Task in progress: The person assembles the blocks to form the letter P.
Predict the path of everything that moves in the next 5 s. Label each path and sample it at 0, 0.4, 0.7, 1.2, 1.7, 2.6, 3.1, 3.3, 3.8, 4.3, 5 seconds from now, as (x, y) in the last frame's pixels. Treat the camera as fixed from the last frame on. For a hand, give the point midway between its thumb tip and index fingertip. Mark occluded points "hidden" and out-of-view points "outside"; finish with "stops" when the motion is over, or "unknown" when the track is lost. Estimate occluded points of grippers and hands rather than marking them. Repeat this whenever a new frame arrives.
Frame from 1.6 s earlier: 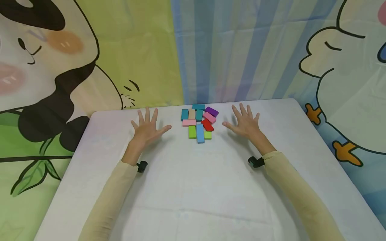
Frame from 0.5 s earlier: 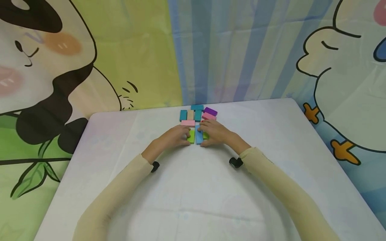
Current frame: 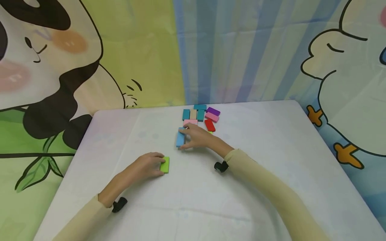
long green block: (165, 165) (152, 168) (152, 168) (151, 168) (152, 169) (149, 171) stops
light blue block: (181, 137) (155, 149) (154, 149) stops
light pink block: (191, 122) (191, 122) (191, 122) (191, 122) (191, 122) (188, 123) (187, 125) (183, 132) (165, 133) (156, 134) (156, 135)
left hand: (163, 168) (147, 174) (148, 173) (147, 173) (149, 172) (151, 166) (152, 161) stops
right hand: (178, 140) (151, 152) (151, 155) (150, 153) (151, 153) (183, 130) (187, 133) (182, 136) (163, 134) (153, 135) (155, 140)

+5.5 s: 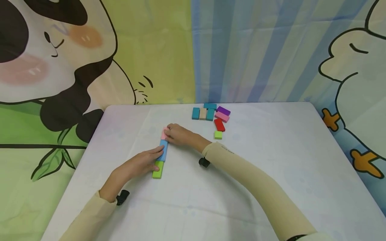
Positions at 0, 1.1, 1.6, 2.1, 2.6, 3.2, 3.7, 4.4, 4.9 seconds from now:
teal block: (196, 113) (196, 113) (195, 114) (168, 121) stops
tan wooden block: (203, 114) (203, 114) (203, 114) (203, 114) (203, 114) (202, 115) (202, 116) (171, 111) (169, 112)
right hand: (164, 138) (190, 112) (193, 114) (166, 122) (165, 124) (190, 111) (199, 117) (171, 114) (168, 115)

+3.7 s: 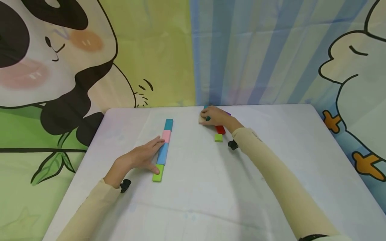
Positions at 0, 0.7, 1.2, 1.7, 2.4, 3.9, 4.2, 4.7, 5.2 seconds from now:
tan wooden block: (202, 118) (172, 113) stops
red block: (220, 129) (220, 129) (220, 129) (220, 129) (220, 129) (219, 126) (213, 120) (182, 110) (181, 112)
right hand: (200, 120) (171, 117) (168, 118) (168, 118) (165, 114) (217, 128) (209, 121) (179, 111) (179, 114)

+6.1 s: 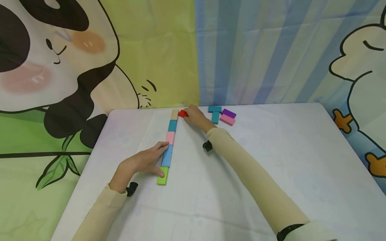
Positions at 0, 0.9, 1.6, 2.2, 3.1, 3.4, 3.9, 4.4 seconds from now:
bright pink block: (227, 120) (227, 120) (227, 120) (227, 120) (227, 120) (229, 123) (202, 124) (196, 122)
right hand: (182, 116) (181, 115) (175, 115) (176, 109) (230, 126) (229, 124) (200, 127) (196, 128)

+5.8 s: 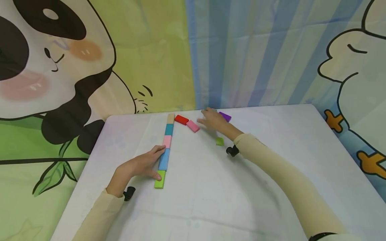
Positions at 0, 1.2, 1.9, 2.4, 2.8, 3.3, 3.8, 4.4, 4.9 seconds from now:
purple block: (225, 116) (204, 134) stops
teal block: (211, 120) (211, 120) (211, 120) (211, 120) (211, 120) (211, 120) (210, 122) (214, 124) (191, 149)
right hand: (198, 117) (200, 135) (202, 141) (202, 140) (202, 140) (204, 142) (208, 120) (213, 124) (190, 148)

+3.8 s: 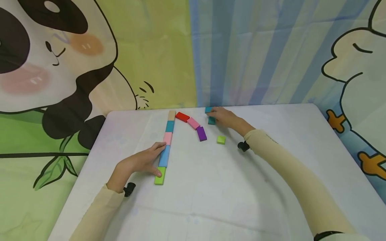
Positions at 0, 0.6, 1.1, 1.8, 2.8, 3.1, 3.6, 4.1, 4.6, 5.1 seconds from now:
teal block: (212, 120) (215, 122) (192, 147) (191, 143) (195, 143) stops
teal block: (209, 110) (209, 110) (209, 110) (209, 110) (211, 110) (209, 112) (178, 135) (176, 138) (181, 141) (182, 143)
right hand: (209, 118) (214, 122) (191, 146) (189, 146) (210, 112) (206, 115) (179, 140) (178, 144) (179, 144) (211, 141)

